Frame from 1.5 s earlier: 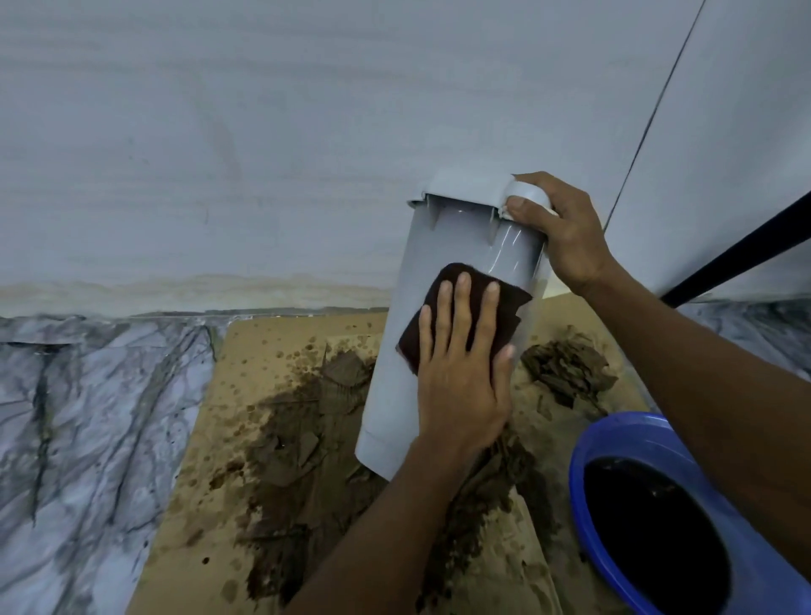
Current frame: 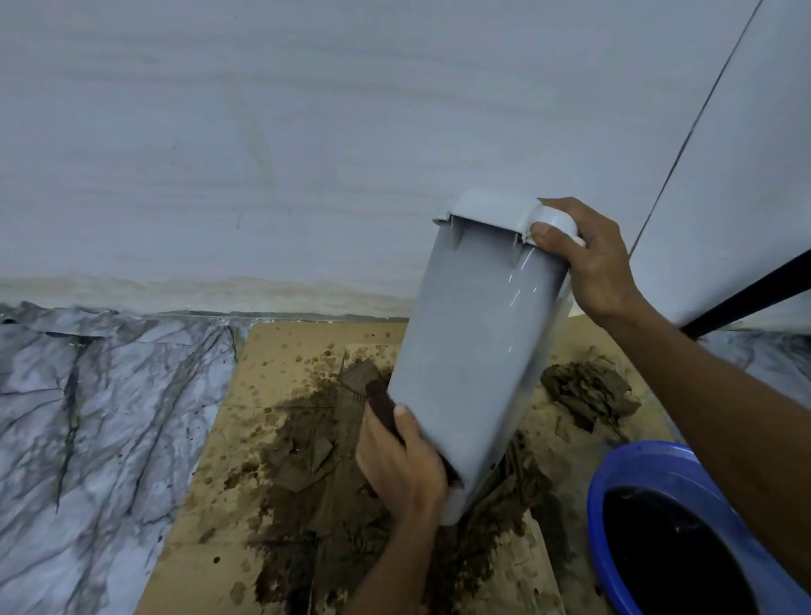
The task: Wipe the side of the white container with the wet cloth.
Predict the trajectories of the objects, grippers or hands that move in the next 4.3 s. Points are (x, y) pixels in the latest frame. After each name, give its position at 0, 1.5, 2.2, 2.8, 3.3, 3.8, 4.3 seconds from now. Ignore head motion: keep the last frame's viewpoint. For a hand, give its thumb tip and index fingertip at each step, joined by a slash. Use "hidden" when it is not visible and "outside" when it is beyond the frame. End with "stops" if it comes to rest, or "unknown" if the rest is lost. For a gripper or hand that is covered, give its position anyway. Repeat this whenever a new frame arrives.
white lidded plastic container: (482, 345) (468, 344) (450, 356) (444, 406) (441, 433) (427, 421) (414, 378)
dark brown cloth: (395, 421) (412, 462) (406, 335) (349, 293) (365, 369) (418, 347) (358, 311)
left hand: (399, 405)/(378, 389) (450, 460)/(403, 423) (399, 328)/(377, 303) (336, 276)/(352, 260) (464, 355)/(409, 295) (481, 457)/(482, 312) (368, 401)/(400, 280)
right hand: (535, 225)/(529, 213) (512, 228)/(511, 214) (454, 256)/(464, 225) (415, 341)/(419, 274) (494, 330)/(469, 301) (505, 315)/(489, 281) (474, 328)/(479, 280)

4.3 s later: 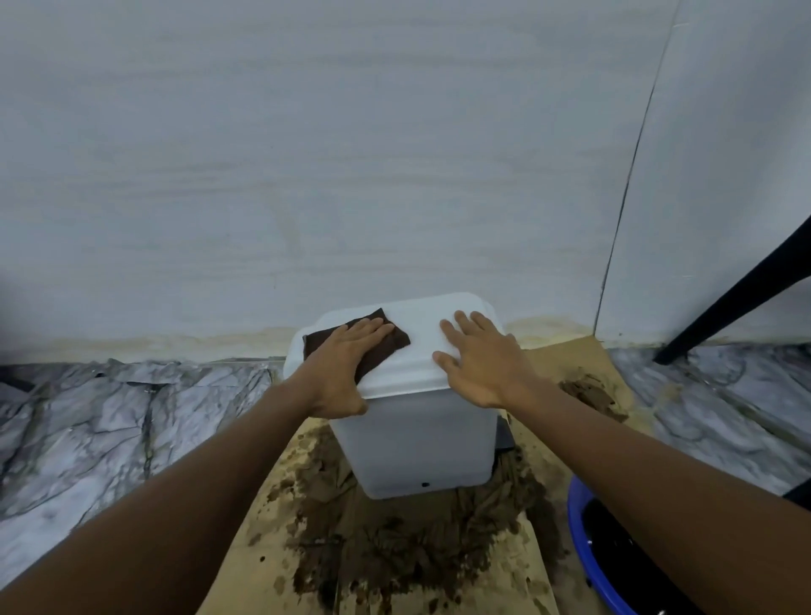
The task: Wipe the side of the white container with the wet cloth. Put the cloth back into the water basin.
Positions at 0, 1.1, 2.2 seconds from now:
dark brown cloth: (357, 344) (452, 395) outside
left hand: (367, 407)/(386, 320) (438, 394)/(456, 368) (590, 576)/(617, 582)
right hand: (438, 350)/(444, 316) (472, 361)/(475, 360) outside/(676, 614)

